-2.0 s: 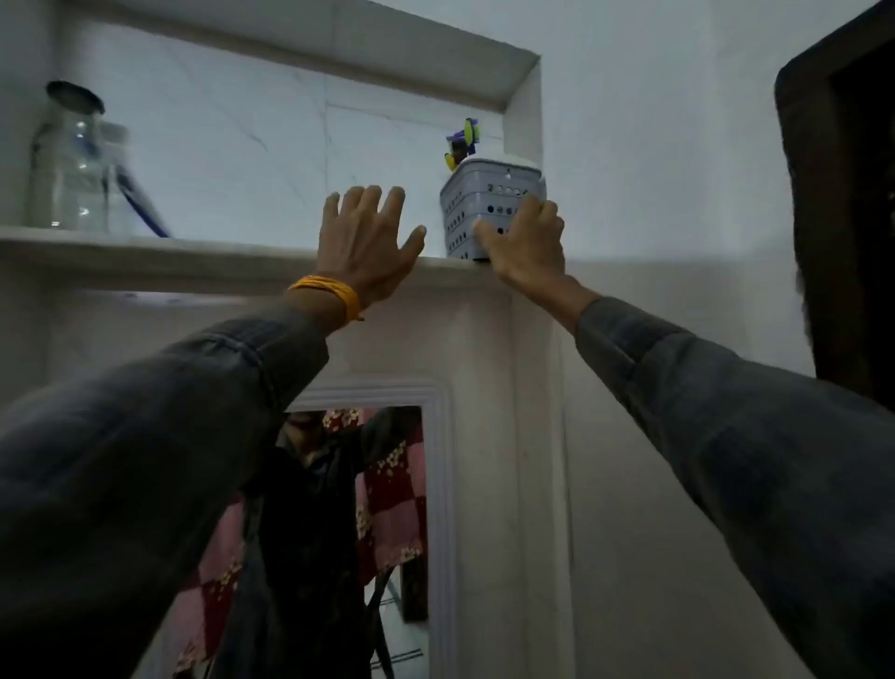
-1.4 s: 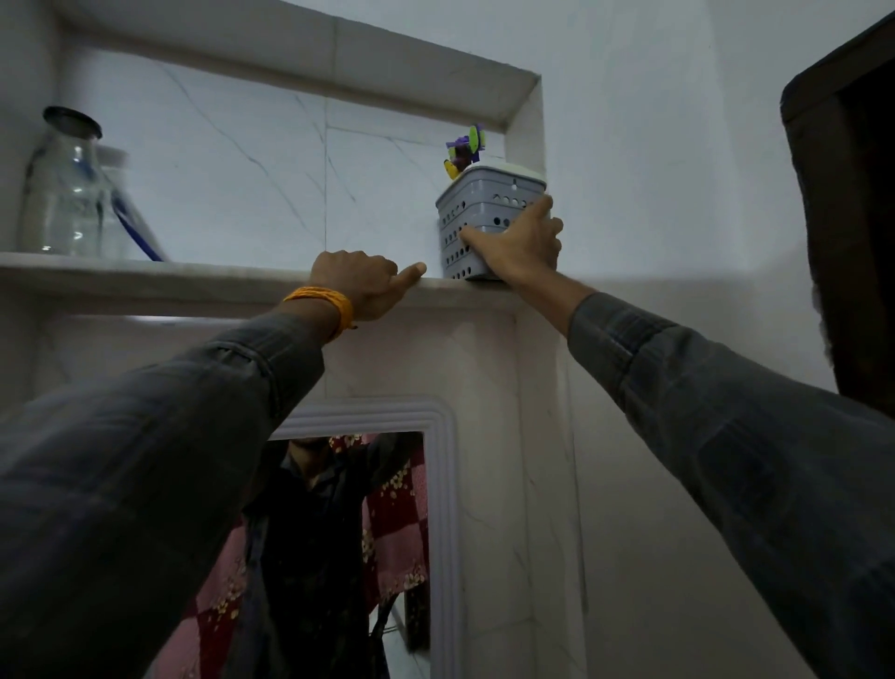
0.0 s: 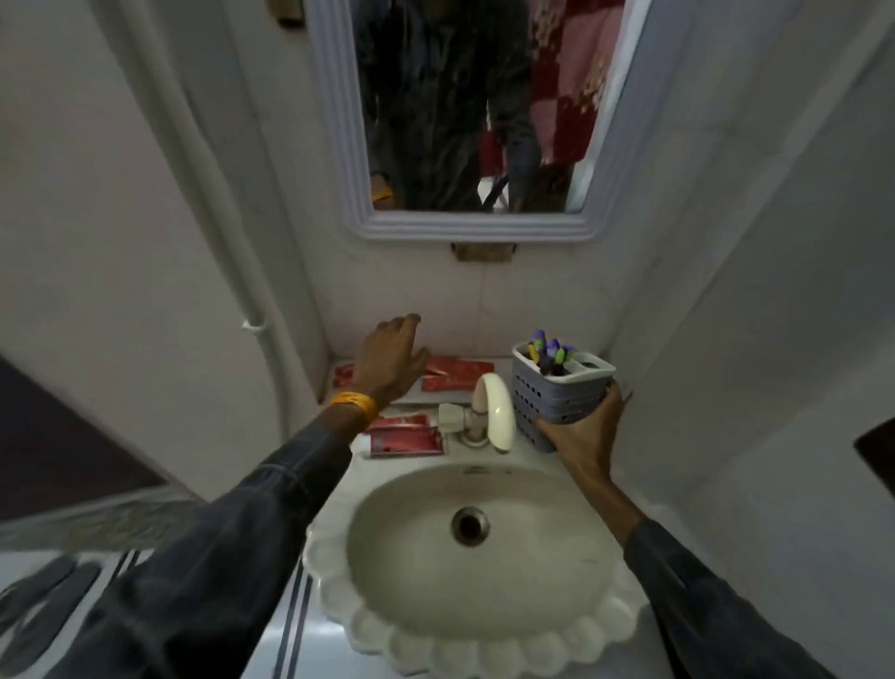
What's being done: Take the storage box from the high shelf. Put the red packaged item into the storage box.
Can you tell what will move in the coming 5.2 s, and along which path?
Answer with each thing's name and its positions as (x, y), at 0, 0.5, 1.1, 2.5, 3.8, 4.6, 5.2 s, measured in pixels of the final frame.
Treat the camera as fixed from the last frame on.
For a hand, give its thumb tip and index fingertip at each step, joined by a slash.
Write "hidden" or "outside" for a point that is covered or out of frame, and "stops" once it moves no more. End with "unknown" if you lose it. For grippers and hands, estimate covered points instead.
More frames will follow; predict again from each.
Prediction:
gray perforated storage box: (559, 396) (554, 410) stops
red tube with white cap: (401, 442) (418, 435) (428, 352) (529, 384) hidden hidden hidden
small red tube: (400, 421) (400, 421) (400, 421) (414, 409) (533, 365) hidden hidden
large red toothpaste tube: (459, 368) (459, 368) (459, 368) (459, 368) (459, 368) (465, 368) (541, 306)
left hand: (426, 349)/(416, 321) (414, 451)/(407, 431) (431, 361)/(426, 358) (404, 424)/(403, 414) (531, 378)/(527, 375) (442, 367)/(441, 356) (541, 322)/(538, 314)
right hand: (529, 421)/(598, 384) (508, 449)/(580, 411) (503, 453)/(574, 424) (509, 450)/(573, 416) (512, 446)/(579, 413) (512, 454)/(573, 415) (509, 444)/(573, 407)

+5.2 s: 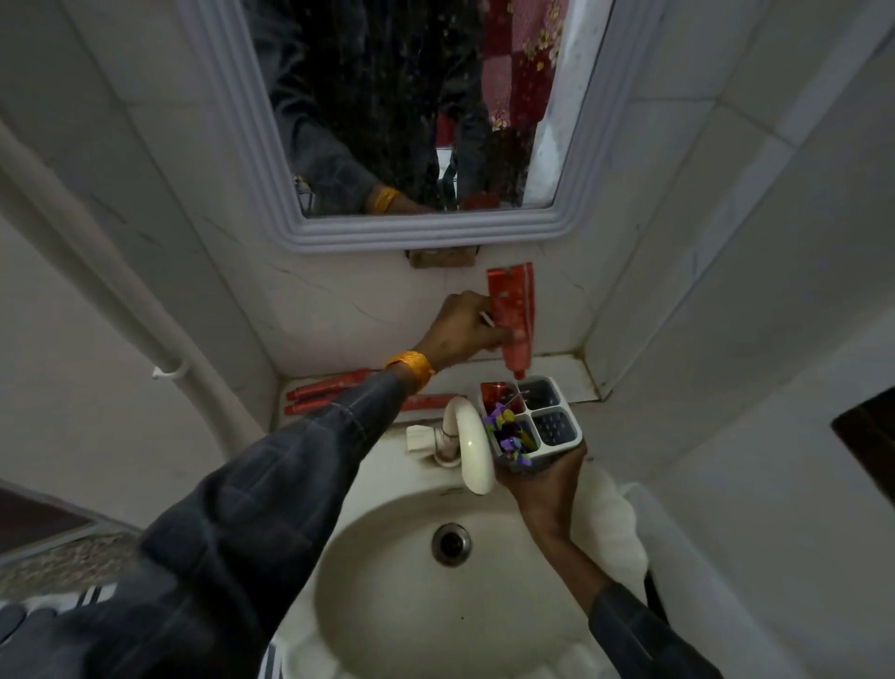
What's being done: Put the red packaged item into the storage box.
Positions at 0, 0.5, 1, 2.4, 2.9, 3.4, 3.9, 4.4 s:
large red toothpaste tube: (512, 315) (550, 393) (542, 386) stops
small red tube: (427, 403) (434, 396) (438, 391) (498, 394) hidden hidden hidden hidden
small red tube: (310, 405) (310, 405) (310, 405) (310, 405) (347, 398) (395, 343) (559, 409) (558, 433)
left hand: (513, 334)/(509, 324) (538, 398)/(530, 397) (419, 405)/(417, 395) (490, 362)/(489, 362) (347, 390)/(343, 381) (409, 338)/(394, 327) (560, 404)/(556, 394) (547, 435)/(546, 430)

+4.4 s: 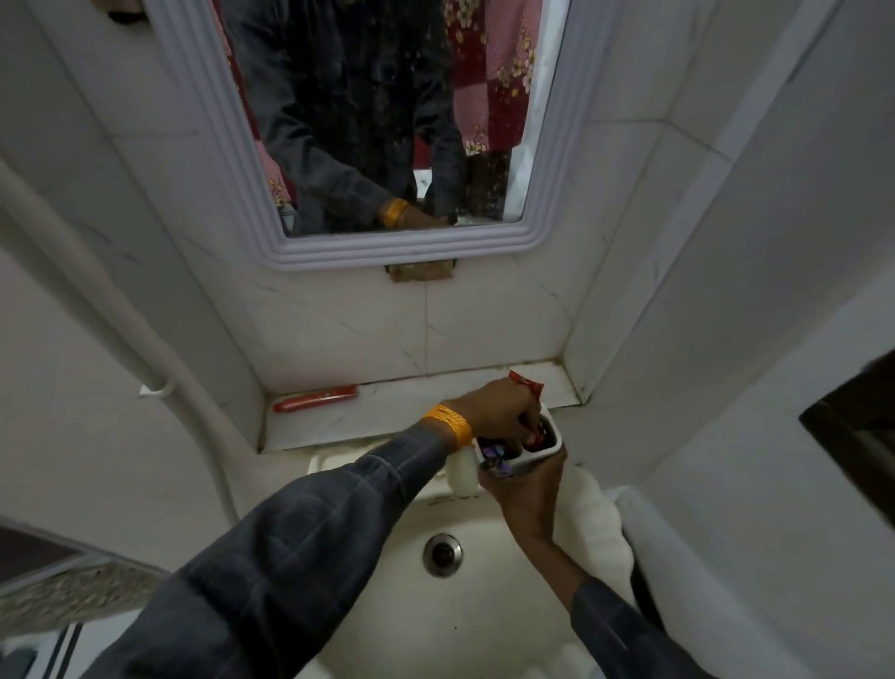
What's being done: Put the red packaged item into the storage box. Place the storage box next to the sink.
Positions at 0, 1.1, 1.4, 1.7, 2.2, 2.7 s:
gray perforated storage box: (520, 444) (514, 432) (517, 445) (521, 449) (520, 441) (567, 355)
small red tube: (316, 399) (458, 348) (539, 394) (545, 421) (536, 436) (536, 436)
left hand: (528, 438)/(527, 433) (473, 368)/(460, 351) (542, 420)/(533, 403) (546, 437)/(540, 414) (525, 394)/(523, 397) (483, 343)/(475, 308)
right hand: (474, 466)/(526, 422) (473, 476)/(535, 429) (474, 471)/(533, 430) (472, 467)/(532, 429) (472, 471)/(532, 428) (526, 381)/(592, 354)

